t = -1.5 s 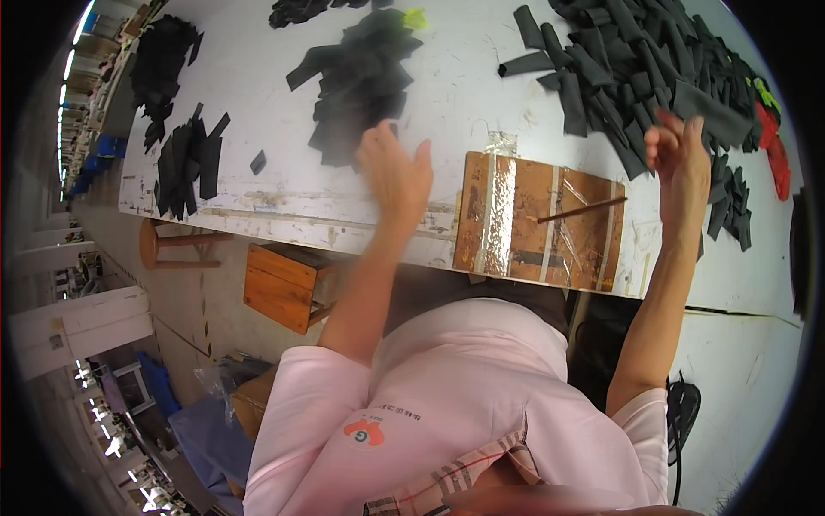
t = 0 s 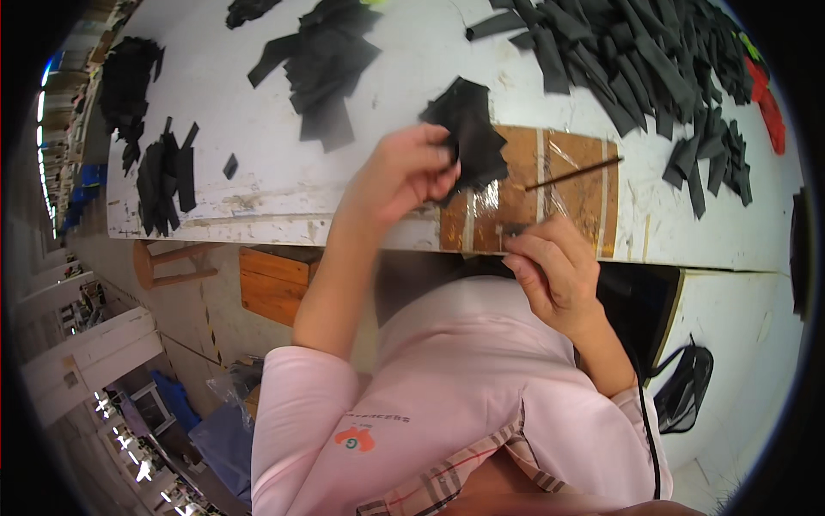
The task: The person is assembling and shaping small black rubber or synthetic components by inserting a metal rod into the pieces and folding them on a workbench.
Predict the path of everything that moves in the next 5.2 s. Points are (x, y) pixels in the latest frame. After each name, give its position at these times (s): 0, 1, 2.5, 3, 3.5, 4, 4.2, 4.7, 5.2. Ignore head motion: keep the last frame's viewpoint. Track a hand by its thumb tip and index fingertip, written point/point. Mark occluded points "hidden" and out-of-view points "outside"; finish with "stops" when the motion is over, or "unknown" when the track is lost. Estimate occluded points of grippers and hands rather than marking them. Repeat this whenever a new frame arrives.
stack of black fabric pieces: (468, 135) (487, 125) stops
black fabric sleeve: hidden (529, 282) (536, 210) (578, 251) (598, 156) (572, 154) (561, 142) (532, 145) (582, 166)
left hand: (445, 148)/(450, 142) (492, 246)/(508, 228) (519, 227)/(516, 212) (559, 254)/(566, 237) (576, 129)/(595, 116) (541, 148)/(555, 129) (531, 141)/(550, 120) (509, 143)/(550, 125) (566, 164)/(572, 154)
right hand: (513, 258)/(519, 245) (535, 279)/(538, 270) (555, 224)/(538, 212) (599, 244)/(587, 245) (626, 137)/(612, 166) (580, 140)/(565, 161) (578, 132)/(566, 155) (556, 135)/(554, 160) (587, 172)/(587, 153)

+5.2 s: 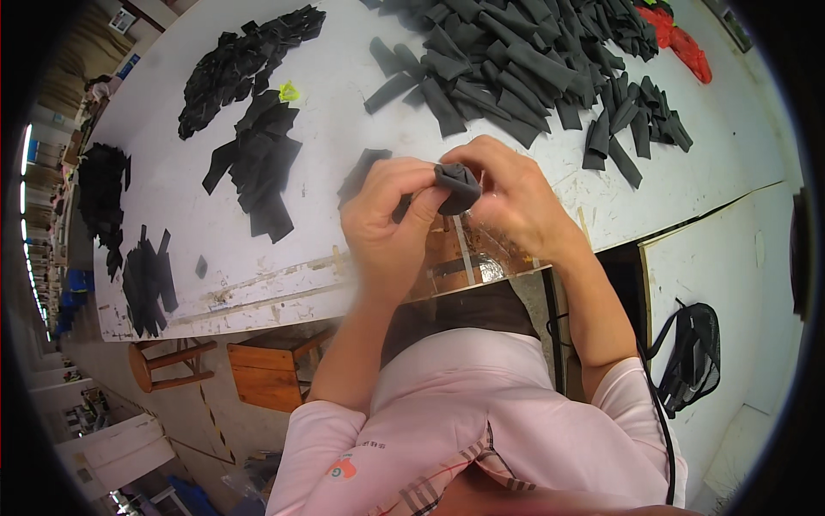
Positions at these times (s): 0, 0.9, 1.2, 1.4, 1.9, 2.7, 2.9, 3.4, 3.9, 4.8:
black fabric sleeve: (455, 187) (459, 182) (446, 188) (421, 187) (507, 74) hidden hidden hidden hidden hidden
black fabric sleeve: hidden hidden hidden hidden hidden (333, 162) (329, 179) (343, 198) (355, 234) (391, 215)
left hand: (440, 191)/(439, 180) (468, 208)/(460, 194) (413, 173)/(422, 155) (366, 184)/(385, 172) (355, 156)/(358, 150) (328, 167)/(307, 150) (327, 186)/(302, 159) (300, 186)/(299, 170) (341, 228)/(339, 227) (373, 247)/(365, 235)
right hand: (458, 191)/(462, 175) (450, 211)/(454, 213) (445, 210)/(456, 201) (438, 218)/(452, 209) (472, 131)/(472, 144) (389, 258)/(395, 243) (355, 205)/(365, 182) (353, 194)/(359, 183) (364, 232)/(358, 207) (420, 216)/(411, 211)

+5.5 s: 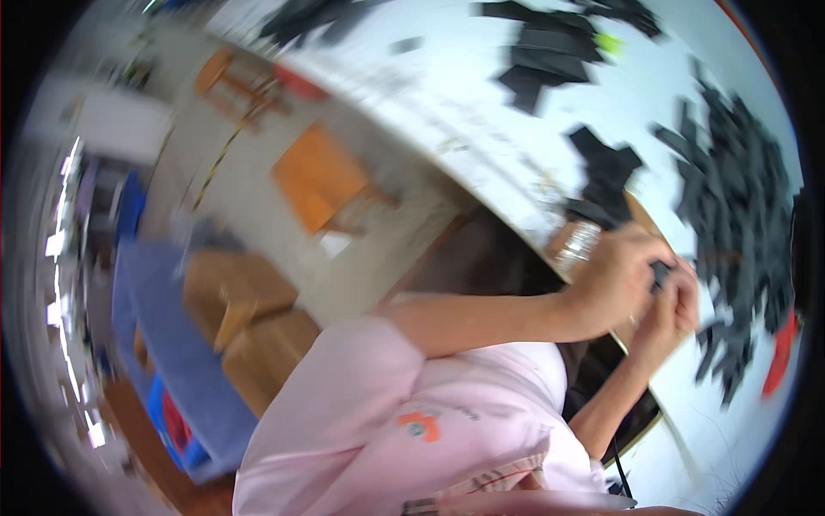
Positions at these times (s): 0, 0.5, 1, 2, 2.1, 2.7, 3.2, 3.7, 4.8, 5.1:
black fabric sleeve: (659, 273) (720, 298) (698, 238) (691, 242) (695, 240) (692, 259) (685, 240) (792, 260) hidden hidden
left hand: (640, 266)/(664, 254) (717, 277)/(732, 265) (686, 217)/(707, 223) (707, 257)/(710, 250) (716, 265)/(717, 258) (711, 278)/(715, 261) (712, 212)/(710, 219) (636, 136)/(633, 133) (614, 223)/(612, 214) (632, 249)/(625, 252)
right hand: (666, 280)/(666, 278) (743, 293)/(727, 301) (709, 245)/(695, 261) (673, 263)/(674, 265) (674, 262)/(674, 265) (659, 264)/(661, 265) (654, 257)/(660, 268) (766, 252)/(735, 249) (627, 255)/(638, 260) (630, 279)/(643, 270)

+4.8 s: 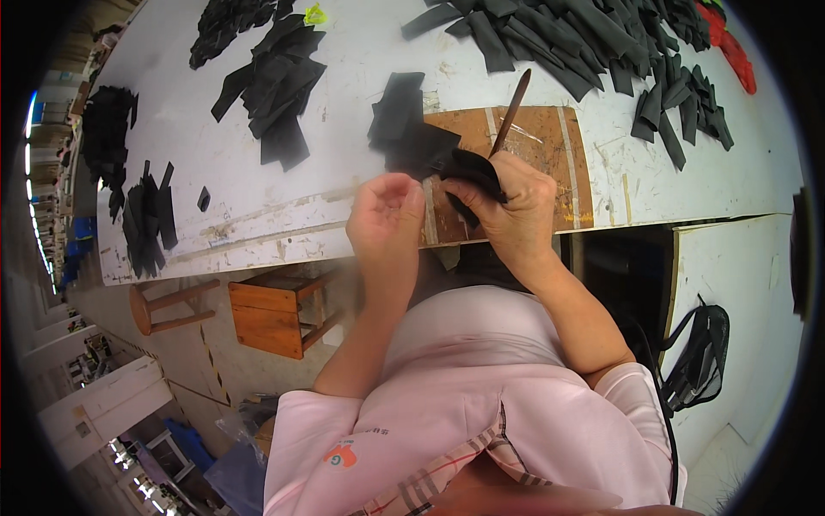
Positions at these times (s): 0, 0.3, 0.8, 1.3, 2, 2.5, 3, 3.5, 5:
black fabric sleeve: (472, 181) (470, 194) (474, 193) (460, 213) (463, 204) (491, 187) (499, 86) (509, 121) (512, 115)
left hand: (412, 186)/(408, 177) (442, 194)/(446, 196) (453, 205)/(453, 201) (450, 211)/(450, 210) (448, 203)/(442, 184) (470, 176)/(474, 159) (463, 72)/(498, 45) (479, 125)/(494, 106) (494, 79)/(512, 72)
right hand: (460, 188)/(473, 181) (492, 197)/(489, 182) (465, 247)/(479, 202) (471, 217)/(467, 200) (476, 194)/(479, 209) (514, 179)/(514, 190) (529, 60)/(537, 105) (497, 106)/(498, 133) (503, 146)/(516, 154)

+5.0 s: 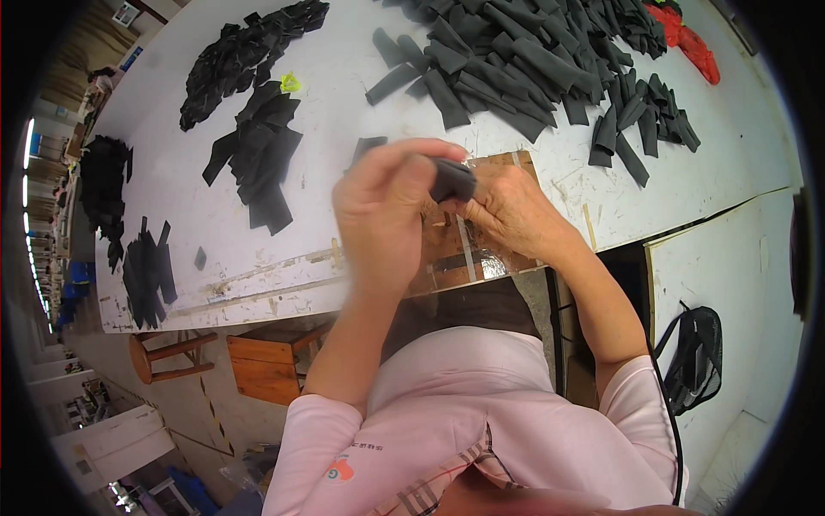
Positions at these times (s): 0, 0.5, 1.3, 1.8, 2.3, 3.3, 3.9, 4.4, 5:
black fabric sleeve: (451, 179) (427, 180) hidden hidden hidden hidden hidden hidden hidden
black fabric sleeve: hidden hidden (337, 139) (446, 283) (459, 302) (430, 253) (415, 249) (413, 259) (419, 246)
left hand: (419, 160)/(439, 147) (378, 163)/(396, 151) (337, 158)/(329, 159) (387, 261)/(406, 244) (429, 271)/(432, 263) (411, 245)/(400, 228) (400, 253)/(394, 242) (408, 270)/(409, 245) (409, 256)/(402, 239)
right hand: (452, 205)/(466, 209) (446, 210)/(463, 212) (431, 257)/(443, 246) (440, 277)/(446, 275) (448, 292)/(477, 286) (445, 247)/(444, 238) (431, 251)/(437, 262) (427, 269)/(440, 266) (436, 260)/(443, 256)

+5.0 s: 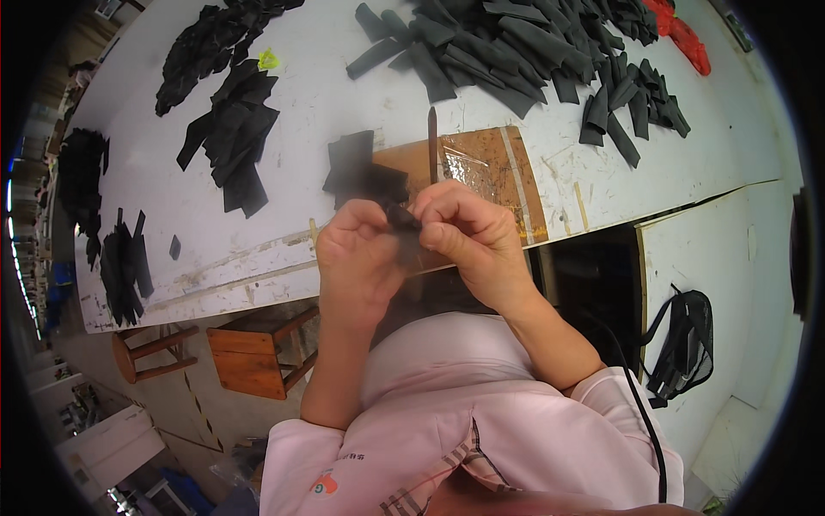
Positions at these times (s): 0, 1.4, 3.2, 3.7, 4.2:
black fabric sleeve: (404, 221) (396, 103) (396, 127) (430, 127) (442, 129)
left hand: (392, 231)/(384, 213) (357, 110)/(367, 90) (382, 145)/(382, 137) (438, 140)/(437, 112) (450, 151)/(452, 142)
right hand: (423, 235)/(430, 231) (419, 92)/(432, 124) (439, 162)/(452, 141) (440, 173)/(452, 170) (438, 178)/(437, 171)

